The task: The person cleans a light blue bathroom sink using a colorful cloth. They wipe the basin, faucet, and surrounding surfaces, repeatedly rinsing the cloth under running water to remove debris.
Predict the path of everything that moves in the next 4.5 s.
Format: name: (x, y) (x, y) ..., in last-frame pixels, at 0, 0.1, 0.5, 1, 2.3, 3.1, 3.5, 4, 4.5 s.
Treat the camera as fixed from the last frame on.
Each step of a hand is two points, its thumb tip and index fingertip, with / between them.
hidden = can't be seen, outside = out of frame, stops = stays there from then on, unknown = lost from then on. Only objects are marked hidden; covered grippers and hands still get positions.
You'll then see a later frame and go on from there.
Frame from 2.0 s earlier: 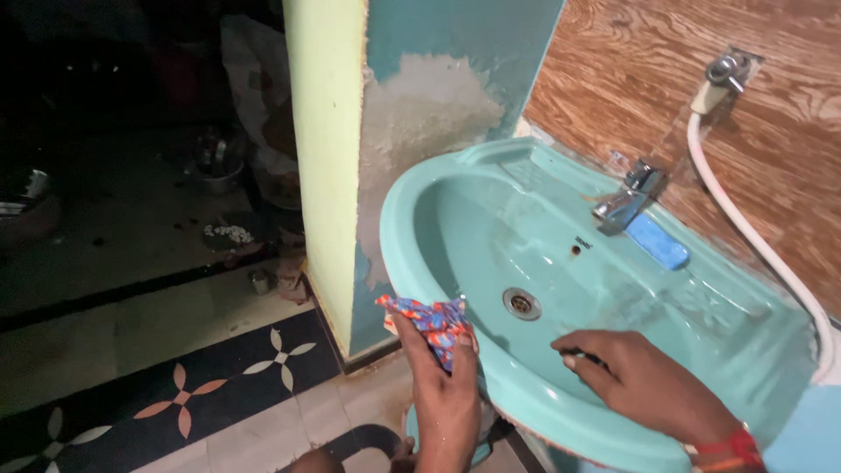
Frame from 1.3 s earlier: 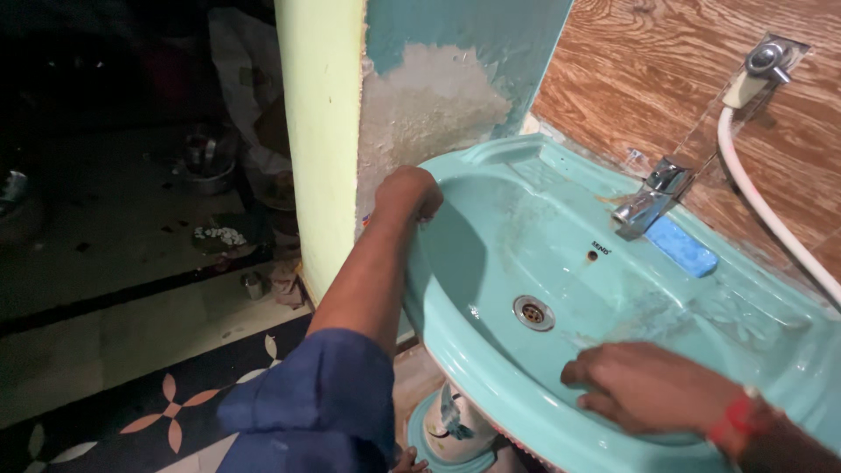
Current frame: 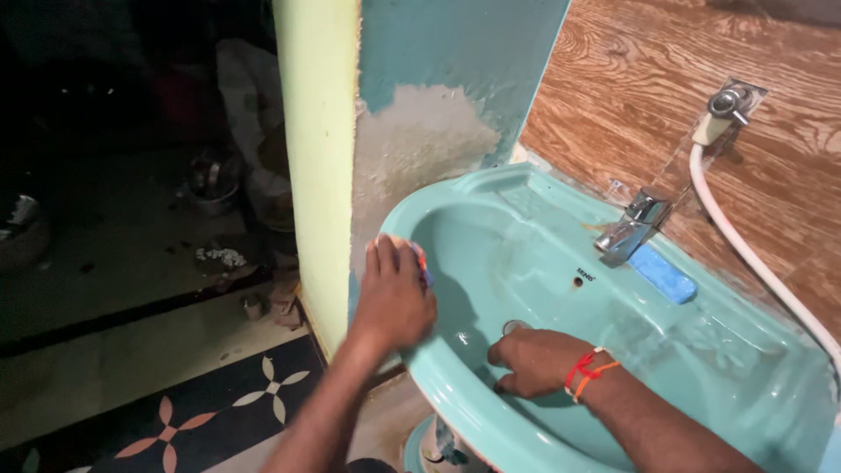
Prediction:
colorful patterned cloth: (417, 260) (416, 230) (460, 197) (467, 201) (439, 251) (419, 325) (461, 363) (443, 332) (451, 309)
left hand: (424, 290)/(400, 242) (416, 264)/(405, 225) (448, 227)/(453, 185) (453, 227)/(467, 174) (446, 261)/(429, 259) (490, 388)/(458, 391) (449, 232)/(450, 223) (422, 236)/(433, 200) (431, 245)/(442, 199)
right hand: (506, 389)/(501, 368) (504, 387)/(497, 363) (514, 384)/(497, 359) (516, 382)/(500, 356) (536, 371)/(522, 348) (532, 355)/(520, 349) (494, 368)/(475, 370) (468, 359)/(437, 347) (487, 357)/(473, 336)

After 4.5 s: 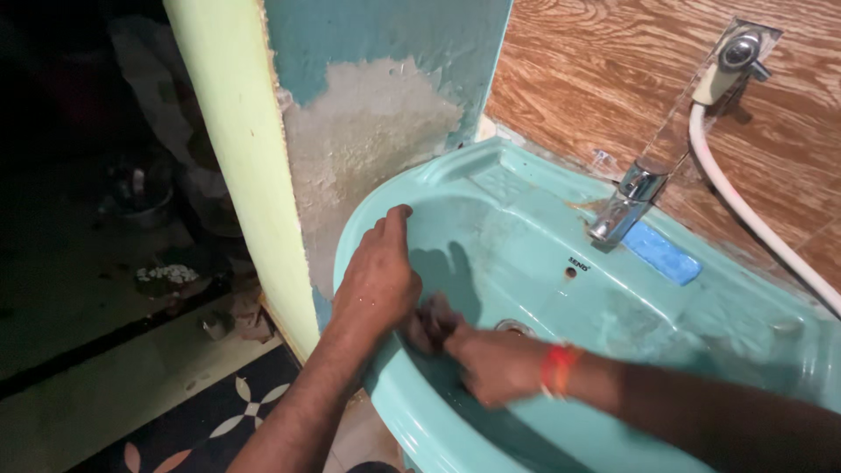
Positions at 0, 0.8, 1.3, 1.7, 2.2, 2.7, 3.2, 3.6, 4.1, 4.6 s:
colorful patterned cloth: (431, 326) (438, 284) (427, 247) (510, 441) (421, 289) (546, 446) (461, 307) (438, 247) (473, 390) (524, 375)
left hand: (398, 269)/(404, 210) (402, 268)/(406, 217) (404, 266)/(408, 222) (399, 273)/(406, 220) (409, 273)/(409, 228) (408, 271)/(411, 259) (414, 278)/(412, 259) (420, 269)/(417, 259) (408, 270)/(412, 262) (403, 272)/(406, 267)
right hand: (480, 377)/(460, 352) (468, 328)/(453, 310) (418, 251)/(418, 242) (530, 448)/(500, 449) (418, 310)/(406, 285) (552, 457)/(540, 452) (517, 303)/(490, 297) (463, 276)/(433, 256) (496, 401)/(481, 402) (544, 389)/(558, 396)

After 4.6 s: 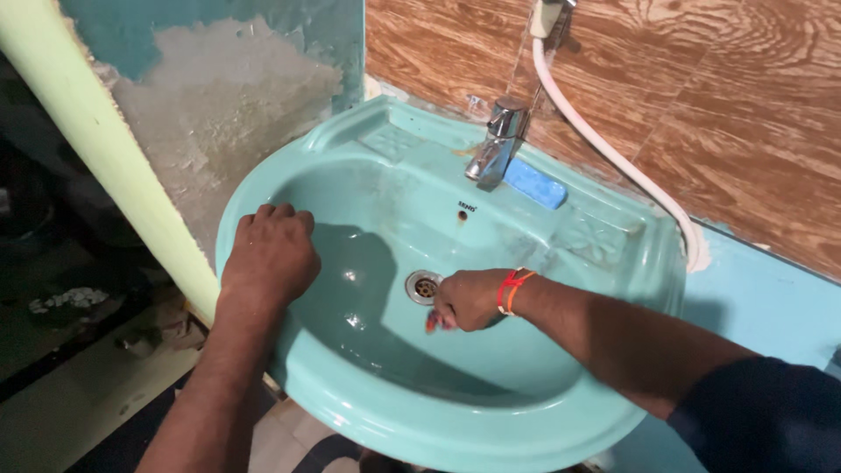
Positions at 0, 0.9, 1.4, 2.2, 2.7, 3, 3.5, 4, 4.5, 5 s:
colorful patterned cloth: (438, 319) (483, 251) (444, 190) (407, 135) (365, 137) (329, 191) (378, 162) (388, 124) (329, 156) (325, 116)
left hand: (297, 243)/(303, 238) (300, 248)/(311, 239) (299, 247)/(314, 233) (309, 250)/(316, 239) (312, 245)/(319, 235) (310, 249)/(314, 238) (311, 252)/(314, 240) (313, 247)/(317, 235) (309, 246)/(320, 227) (310, 241)/(321, 225)
right hand: (453, 327)/(466, 330) (509, 260)/(498, 256) (462, 246)/(457, 187) (372, 156)/(395, 141) (352, 181)/(347, 153) (343, 174)/(340, 173) (409, 117)/(394, 103) (344, 153)/(380, 125) (320, 221)/(310, 159) (338, 113)/(338, 113)

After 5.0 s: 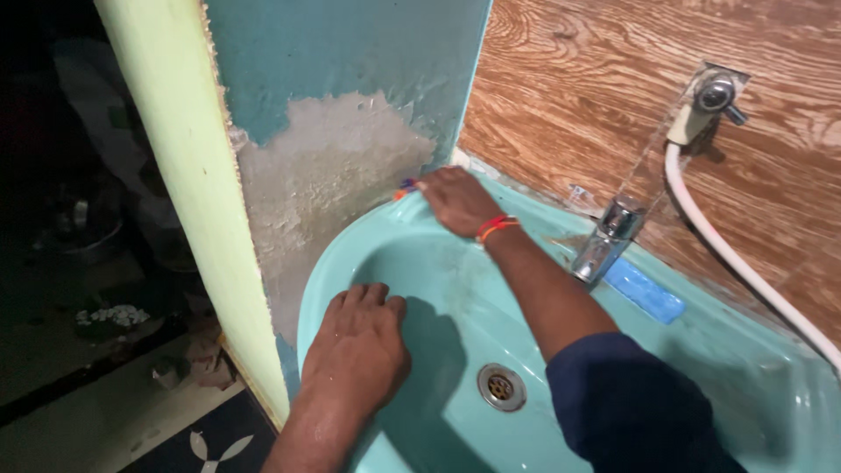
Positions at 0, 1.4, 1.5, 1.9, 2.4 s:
colorful patterned cloth: (406, 189) (525, 211) (525, 214) (484, 182) (524, 210)
left hand: (388, 334)/(398, 314) (387, 340)/(397, 327) (385, 340)/(393, 327) (382, 338)/(396, 321) (380, 337)/(389, 329)
right hand: (422, 189)/(418, 187) (461, 264)/(515, 225) (459, 265)/(517, 222) (434, 261)/(472, 179) (459, 280)/(522, 213)

